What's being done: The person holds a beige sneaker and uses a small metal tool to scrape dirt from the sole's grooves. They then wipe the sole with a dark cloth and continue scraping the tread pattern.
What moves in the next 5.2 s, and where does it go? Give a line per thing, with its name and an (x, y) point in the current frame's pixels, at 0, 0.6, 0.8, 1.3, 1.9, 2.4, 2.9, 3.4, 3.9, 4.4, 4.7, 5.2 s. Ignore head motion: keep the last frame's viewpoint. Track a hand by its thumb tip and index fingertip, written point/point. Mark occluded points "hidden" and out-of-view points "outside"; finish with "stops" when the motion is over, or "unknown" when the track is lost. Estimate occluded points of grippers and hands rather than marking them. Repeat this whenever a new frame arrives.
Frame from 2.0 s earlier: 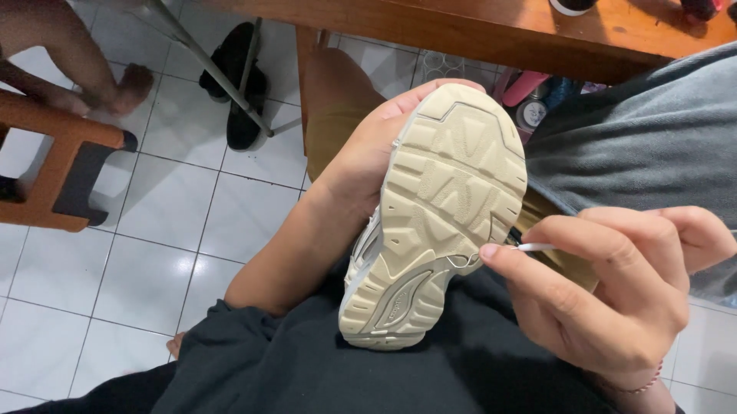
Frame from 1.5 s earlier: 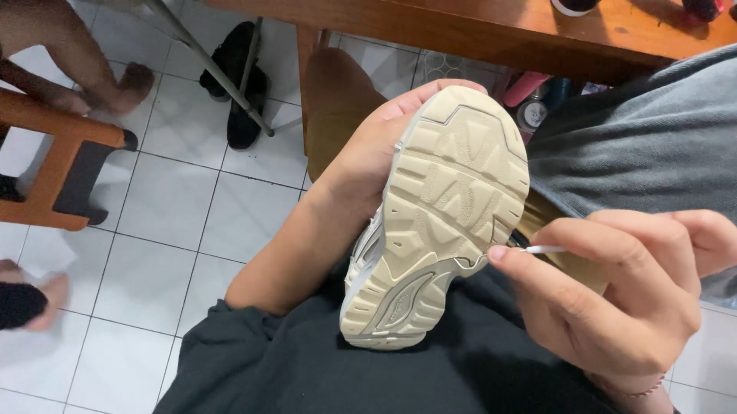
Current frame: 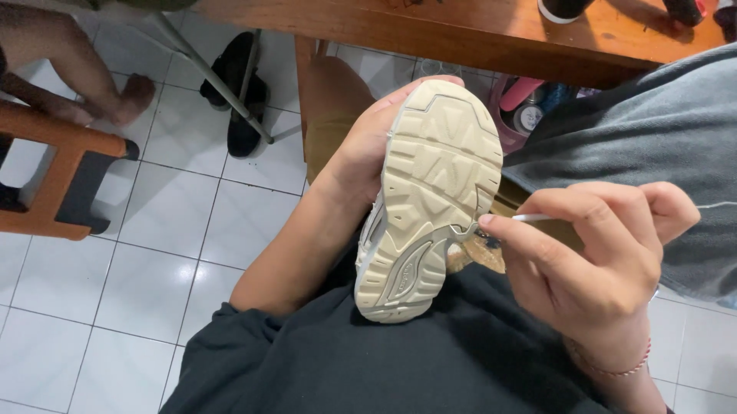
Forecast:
thin metal pick tool: (537, 217) (546, 215) (536, 216) (545, 220) (558, 226) (543, 233) (567, 228) (580, 219) (566, 140) (564, 205) (539, 225) (635, 239)
left hand: (427, 68)/(477, 89) (424, 75)/(475, 93) (428, 76)/(478, 94) (427, 78)/(476, 94) (428, 80)/(477, 96) (428, 80)/(476, 97) (430, 80)/(477, 98) (432, 83)/(475, 72) (448, 122)/(459, 121) (427, 97)/(436, 127) (434, 98)/(455, 116) (454, 73)/(481, 69)
right hand: (521, 211)/(485, 224) (527, 207)/(491, 221) (521, 209)/(484, 223) (528, 211)/(491, 223) (525, 217)/(497, 231) (515, 224)/(486, 238) (538, 209)/(507, 226) (528, 197)/(513, 211) (560, 137)/(494, 127) (539, 192)/(499, 197) (515, 218)/(483, 227) (653, 217)/(644, 207)

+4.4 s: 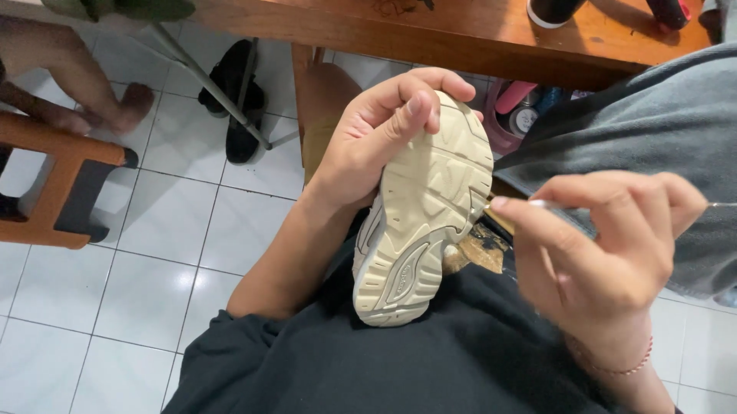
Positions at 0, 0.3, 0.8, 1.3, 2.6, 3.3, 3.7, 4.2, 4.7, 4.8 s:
beige sneaker: (420, 214) (420, 216) (435, 205) (579, 196) outside outside (724, 162) (671, 159) (671, 150) (690, 147)
thin metal pick tool: (558, 206) (535, 226) (629, 239) hidden hidden outside outside outside outside outside
left hand: (425, 103)/(433, 133) (431, 105)/(452, 121) (450, 81)/(476, 76) (688, 83)/(725, 72) outside outside outside (734, 55)/(726, 30) outside outside
right hand: (534, 193)/(495, 200) (512, 219)/(481, 229) (646, 217)/(637, 207) outside outside outside outside outside outside outside

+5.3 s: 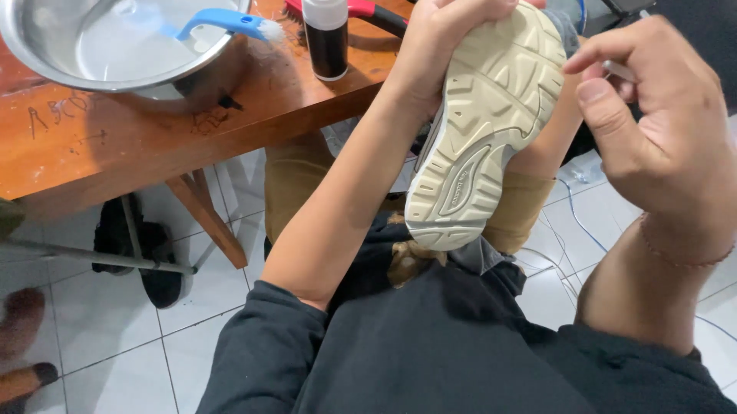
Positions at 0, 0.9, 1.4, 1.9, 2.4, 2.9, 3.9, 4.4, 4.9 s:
beige sneaker: (484, 127) (474, 129) (474, 128) (474, 125) (473, 124) (473, 126) (466, 137) (466, 146) (452, 160)
thin metal pick tool: (618, 70) (607, 70) (600, 69) (600, 63) (601, 64) (597, 70) (581, 74) (583, 77) (580, 84)
left hand: (508, 7)/(498, 4) (490, 11)/outside (486, 15)/outside (486, 10)/outside (486, 10)/outside (488, 9)/(474, 4) (493, 24)/(482, 9) (489, 26)/(478, 12) (483, 26)/(470, 8)
right hand: (587, 91)/(584, 69) (633, 63)/(604, 66) (627, 59)/(610, 67) (632, 57)/(613, 67) (630, 58)/(612, 68) (626, 61)/(611, 72) (608, 67)/(600, 75) (607, 70)/(596, 79) (603, 86)/(589, 86)

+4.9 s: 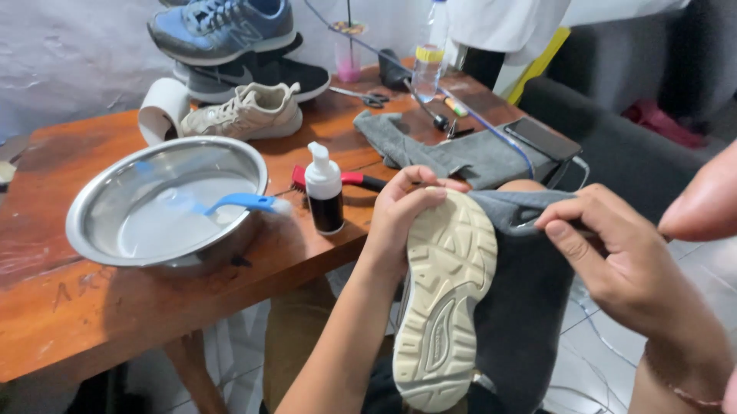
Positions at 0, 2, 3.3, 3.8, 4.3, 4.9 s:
beige sneaker: (443, 297) (483, 280) (393, 321) (386, 316) (425, 344) (439, 352)
thin metal pick tool: (534, 224) hidden (522, 163) (492, 140) hidden hidden
dark gray towel: (521, 293) (602, 225) (478, 246) (477, 247) (464, 219) (464, 219)
left hand: (445, 190)/(433, 179) (477, 158)/(473, 154) (406, 230)/(420, 194) (371, 213)/(376, 176) (414, 235)/(423, 232) (459, 246)/(499, 272)
right hand: (553, 225)/(542, 225) (595, 98)/(605, 115) (487, 163)/(486, 144) (464, 151)/(472, 150) (532, 118)/(523, 167) (528, 282)/(523, 284)

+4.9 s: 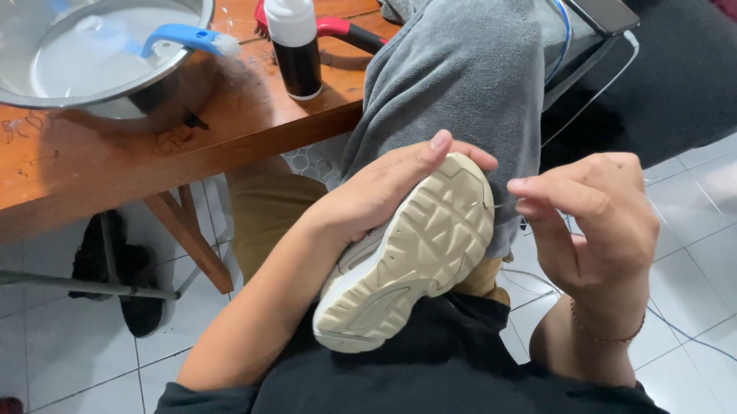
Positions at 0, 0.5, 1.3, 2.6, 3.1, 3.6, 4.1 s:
beige sneaker: (405, 255) (399, 271) (400, 272) (400, 268) (395, 240) stops
thin metal pick tool: hidden (520, 196) (517, 199) (563, 188) (562, 178) (566, 179) (533, 198)
left hand: (450, 137)/(493, 175) (458, 162)/(490, 204) (456, 165)/(490, 205) (444, 163)/(482, 192) (409, 132)/(451, 145) (407, 140)/(450, 149) (408, 139)/(449, 147)
right hand: (525, 190)/(519, 191) (499, 191)/(470, 205) (493, 195)/(465, 206) (514, 185)/(491, 189) (503, 183)/(488, 189) (501, 195)/(486, 205) (471, 220)/(458, 225)

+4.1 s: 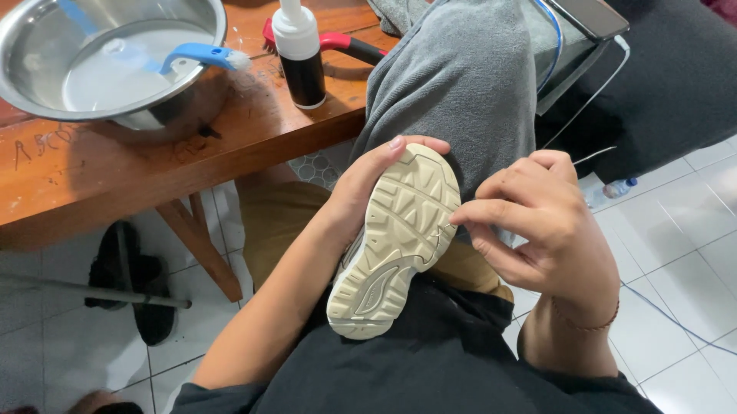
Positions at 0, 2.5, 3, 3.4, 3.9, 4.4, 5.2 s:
beige sneaker: (391, 241) (412, 242) (410, 247) (407, 247) (403, 225) (384, 222) (386, 223)
thin metal pick tool: (524, 193) hidden hidden hidden (684, 235) (487, 204) (513, 191)
left hand: (405, 142)/(445, 148) (391, 136)/(421, 125) (391, 139)/(422, 128) (386, 144)/(417, 137) (388, 151)/(437, 161) (340, 107)/(399, 108) (378, 91)/(415, 140)

